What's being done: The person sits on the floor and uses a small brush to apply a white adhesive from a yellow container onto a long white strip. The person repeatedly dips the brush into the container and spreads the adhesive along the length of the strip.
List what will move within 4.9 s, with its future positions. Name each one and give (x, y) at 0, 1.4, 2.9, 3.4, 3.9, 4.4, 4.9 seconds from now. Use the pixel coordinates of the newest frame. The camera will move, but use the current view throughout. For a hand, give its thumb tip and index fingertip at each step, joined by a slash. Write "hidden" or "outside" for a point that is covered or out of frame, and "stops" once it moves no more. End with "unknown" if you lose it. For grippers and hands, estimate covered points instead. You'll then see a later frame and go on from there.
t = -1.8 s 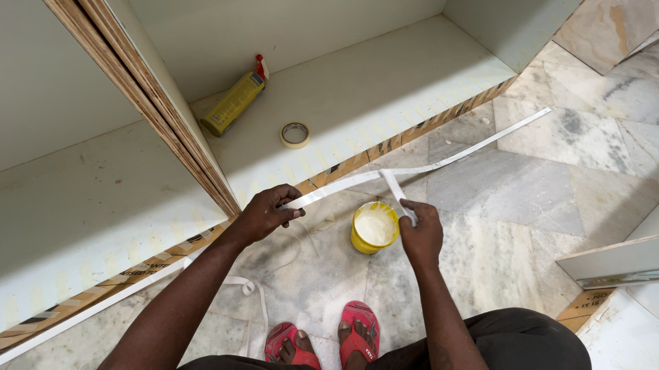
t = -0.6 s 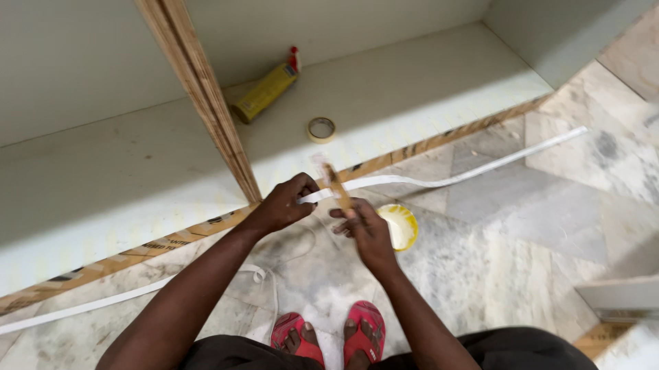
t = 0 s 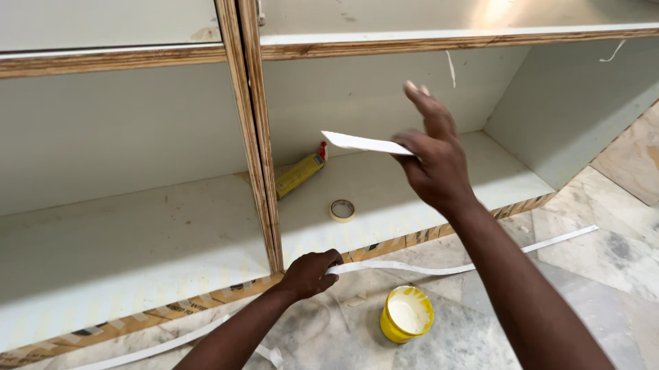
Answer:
long white edge strip: (366, 264) (344, 266) (331, 248) (319, 260) (291, 269) (277, 282) (309, 264)
flat glue applicator stick: (373, 145) (363, 121) (371, 236) (387, 230) (368, 225) (371, 229) (371, 231)
left hand: (336, 279)/(337, 266) (311, 282)/(318, 265) (325, 264)/(324, 233) (256, 294)/(249, 271) (178, 315)/(171, 313) outside (260, 303)/(261, 268)
right hand: (396, 146)/(398, 148) (398, 102)/(392, 109) (350, 242)/(339, 238) (366, 239)/(357, 234) (346, 235)/(338, 231) (352, 237)/(345, 233) (352, 238)/(344, 234)

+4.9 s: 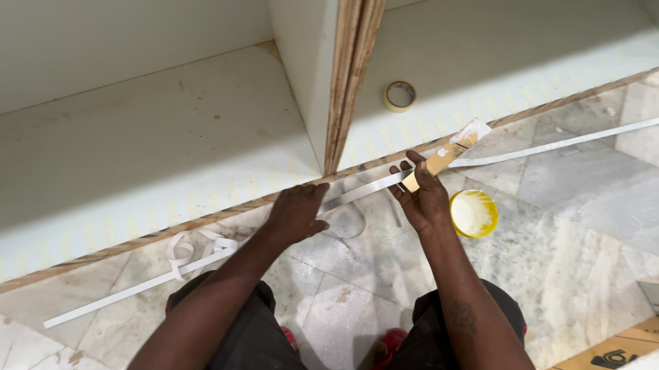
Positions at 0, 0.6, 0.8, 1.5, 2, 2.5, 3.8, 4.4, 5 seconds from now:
long white edge strip: (371, 188) (378, 180) (383, 180) (382, 187) (382, 185) (373, 181) (384, 185) stops
flat glue applicator stick: (445, 156) (530, 176) (500, 222) (483, 222) (508, 229) (398, 208) (449, 205) (424, 203) (455, 208)
left hand: (321, 224)/(318, 189) (326, 208)/(322, 193) (328, 206)/(323, 192) (328, 207)/(327, 193) (335, 205)/(332, 193) (341, 200)/(337, 188) stops
right hand: (422, 163)/(410, 155) (518, 202)/(517, 198) (517, 233)/(513, 230) (495, 229)/(489, 226) (528, 236)/(509, 234) (418, 241)/(414, 221) (446, 222)/(450, 206) (420, 228)/(427, 211) (459, 234)/(455, 218)

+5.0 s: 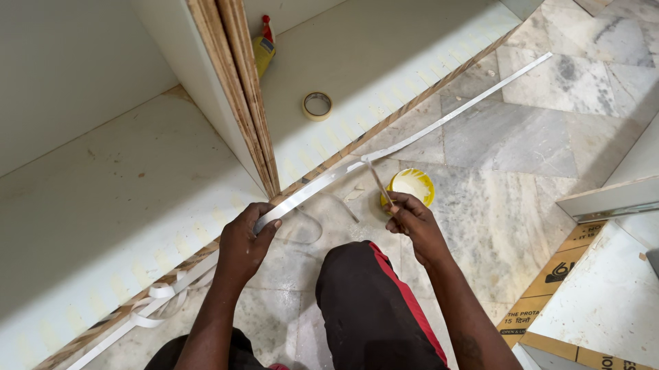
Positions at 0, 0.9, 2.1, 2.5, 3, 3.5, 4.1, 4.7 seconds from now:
flat glue applicator stick: (382, 188) (382, 185) (373, 186) (383, 186) (370, 189) (361, 192) (356, 188) (372, 188)
left hand: (278, 221)/(272, 212) (281, 228)/(274, 219) (284, 229)/(277, 221) (284, 230)/(278, 222) (286, 231)/(281, 222) (288, 230)/(282, 220) (288, 227)/(283, 218) (288, 222)/(282, 212)
right hand: (393, 209)/(386, 196) (394, 201)/(385, 191) (381, 208)/(376, 195) (396, 206)/(389, 195) (386, 206)/(379, 197) (378, 211)/(368, 200) (367, 216)/(363, 198) (387, 211)/(380, 199)

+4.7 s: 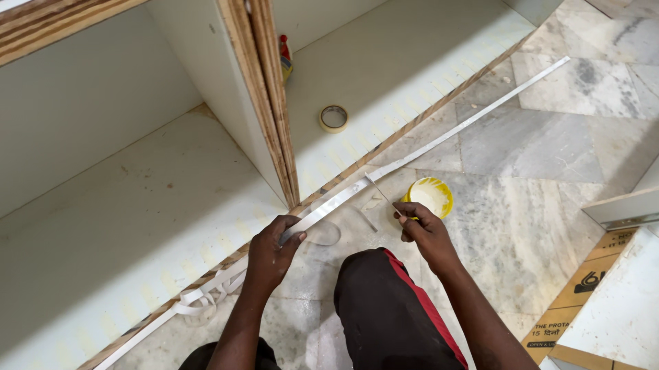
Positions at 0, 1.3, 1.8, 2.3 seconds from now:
flat glue applicator stick: (386, 198) (356, 212) (363, 198) (350, 228)
right hand: (401, 220)/(394, 208) (376, 236)/(369, 220) (375, 232)/(372, 213) (371, 258)/(366, 236)

